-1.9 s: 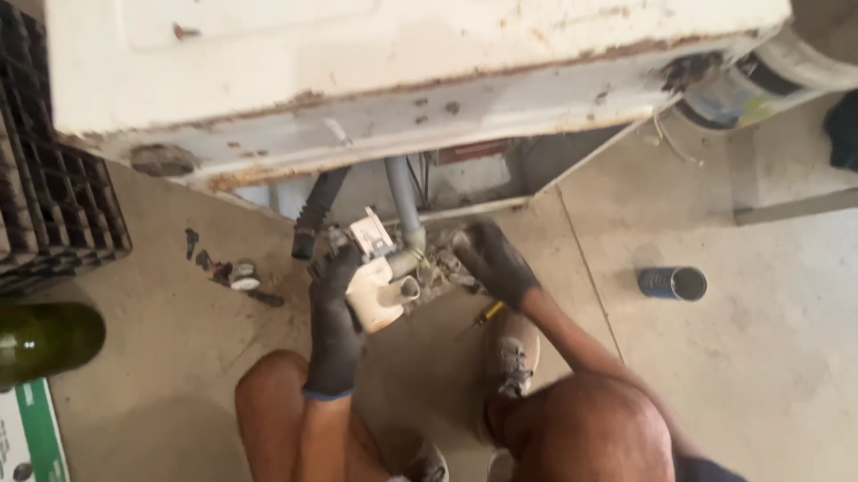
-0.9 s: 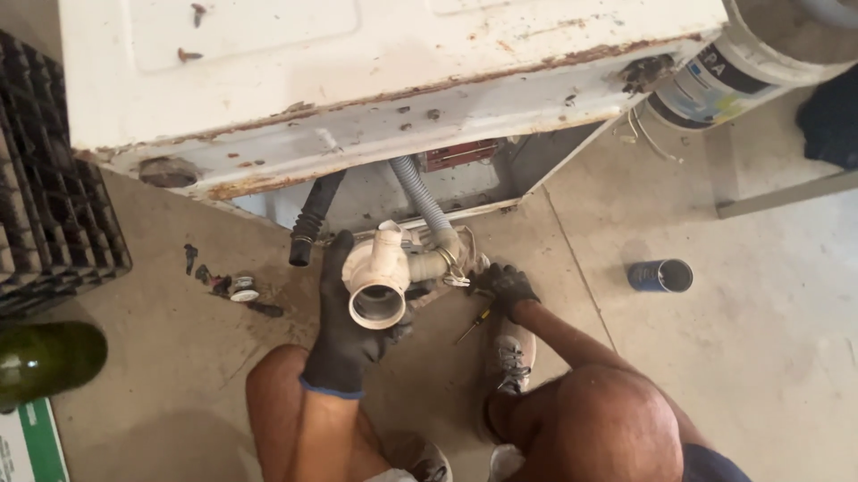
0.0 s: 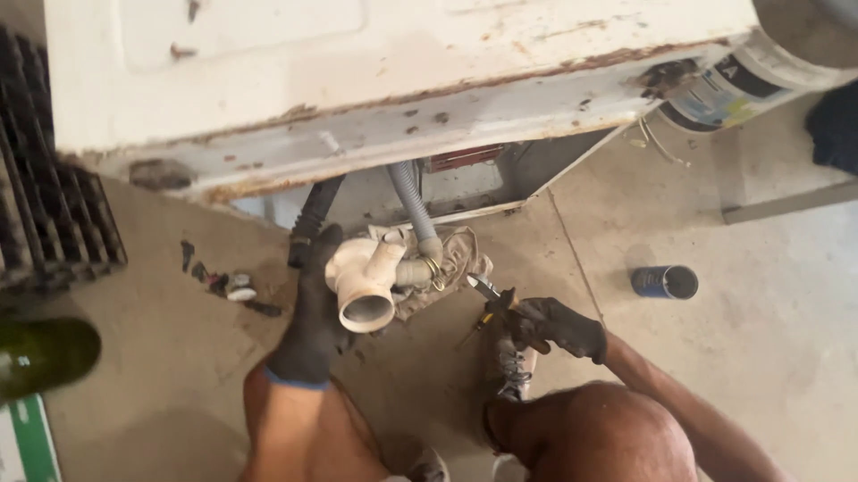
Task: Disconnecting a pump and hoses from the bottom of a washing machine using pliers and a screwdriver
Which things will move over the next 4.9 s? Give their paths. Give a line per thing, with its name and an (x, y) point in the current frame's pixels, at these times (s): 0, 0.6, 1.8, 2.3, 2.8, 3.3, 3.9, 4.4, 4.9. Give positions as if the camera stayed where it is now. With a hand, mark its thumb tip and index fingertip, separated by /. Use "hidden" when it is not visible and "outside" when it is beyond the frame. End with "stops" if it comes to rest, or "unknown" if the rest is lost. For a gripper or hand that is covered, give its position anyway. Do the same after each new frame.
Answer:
white plastic drain pump: (367, 276) (324, 253) (334, 247) (337, 243) (348, 251) (352, 263) (390, 240) (399, 256) (384, 261)
pliers with black and yellow handles: (499, 303) (451, 277) (426, 287) (432, 284) (446, 289) (467, 257) (489, 235) (479, 248) (465, 247)
wire spring hose clamp: (434, 273) (434, 273) (394, 275) (399, 265) (413, 267) (413, 267) (413, 267) (430, 254) (424, 249)
left hand: (336, 231)/(333, 211) (306, 183)/(335, 177) (327, 204)/(332, 199) (326, 184)/(345, 202) (349, 246)/(345, 206) (331, 220)/(324, 185) (417, 267)/(385, 222) (418, 293)/(384, 242) (389, 294)/(369, 228)
right hand: (513, 325)/(503, 324) (502, 308)/(439, 281) (477, 313)/(414, 299) (478, 310)/(431, 287) (475, 320)/(444, 311) (517, 268)/(478, 250) (543, 250)/(506, 226) (513, 261)/(518, 236) (515, 244)/(511, 239)

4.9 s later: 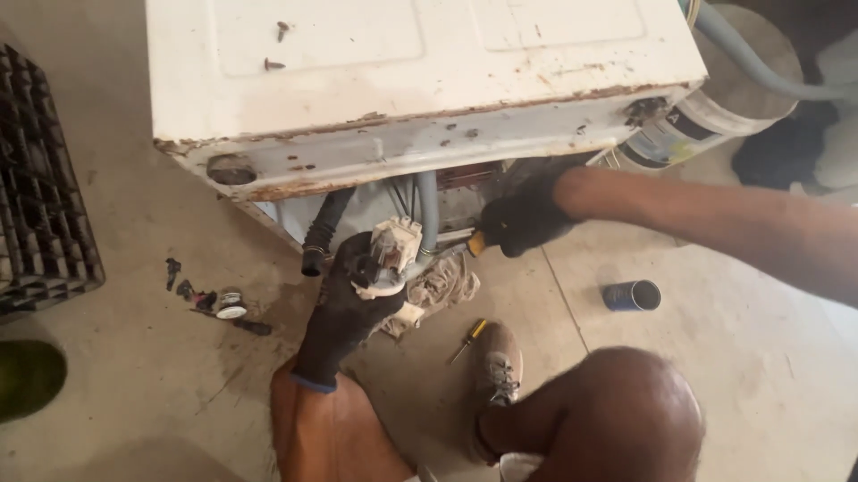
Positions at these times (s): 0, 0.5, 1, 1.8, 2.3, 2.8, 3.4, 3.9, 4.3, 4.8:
white plastic drain pump: (390, 265) (360, 265) (368, 265) (396, 282) (387, 274) (388, 282) (371, 309) (357, 321) (355, 326) (342, 331)
pliers with black and yellow handles: (469, 244) (476, 247) (496, 298) (499, 283) stops
grey corrugated hose: (429, 212) (429, 212) (429, 212) (453, 193) (429, 197) (438, 184) (430, 171) (413, 198) (398, 227) (391, 235)
wire spring hose clamp: (425, 253) (404, 240) (404, 240) hidden hidden hidden hidden (399, 226) (397, 247) (387, 246)
left hand: (397, 296)/(374, 235) (377, 286)/(337, 205) (399, 284)/(353, 245) (395, 270)/(396, 275) (409, 286)/(374, 270) (386, 278)/(365, 282) (347, 329)/(366, 313) (328, 311)/(356, 302) (326, 318)/(364, 308) (320, 332)/(339, 323)
right hand: (509, 241)/(503, 239) (510, 260)/(487, 257) (493, 310)/(496, 292) (404, 237)/(420, 214) (398, 234)/(407, 220) (402, 226)/(410, 213) (400, 215)/(407, 183) (396, 207)/(384, 206) (399, 229)/(388, 246) (391, 214)/(389, 257)

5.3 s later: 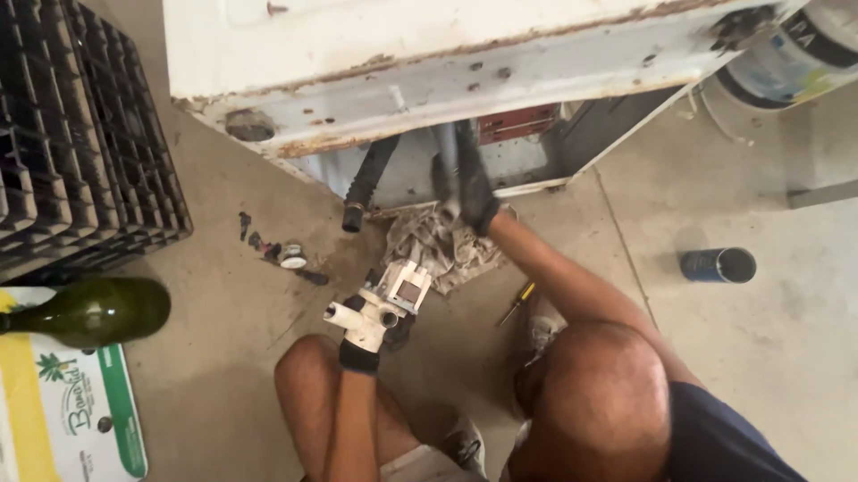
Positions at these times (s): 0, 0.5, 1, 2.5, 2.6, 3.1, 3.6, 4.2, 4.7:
white plastic drain pump: (379, 305) (378, 310) (412, 269) (422, 259) (434, 263) (437, 275) (462, 287) (617, 232) (614, 247)
wire spring hose clamp: (443, 190) (457, 174) (459, 182) hidden hidden hidden hidden hidden hidden
left hand: (342, 292)/(372, 281) (335, 298)/(380, 276) (388, 247)/(409, 256) (432, 277)/(412, 262) (405, 263)/(408, 251) (399, 260)/(419, 265) (432, 270)/(432, 275) (366, 225)/(324, 220) (432, 227)/(432, 221)
right hand: (440, 160)/(450, 139) (456, 164)/(460, 130) (472, 136)/(447, 166) (461, 277)/(485, 295) (464, 272)/(491, 291) (456, 305)/(463, 293) (470, 299)/(474, 276) (598, 242)/(631, 242) (616, 278)/(646, 278)

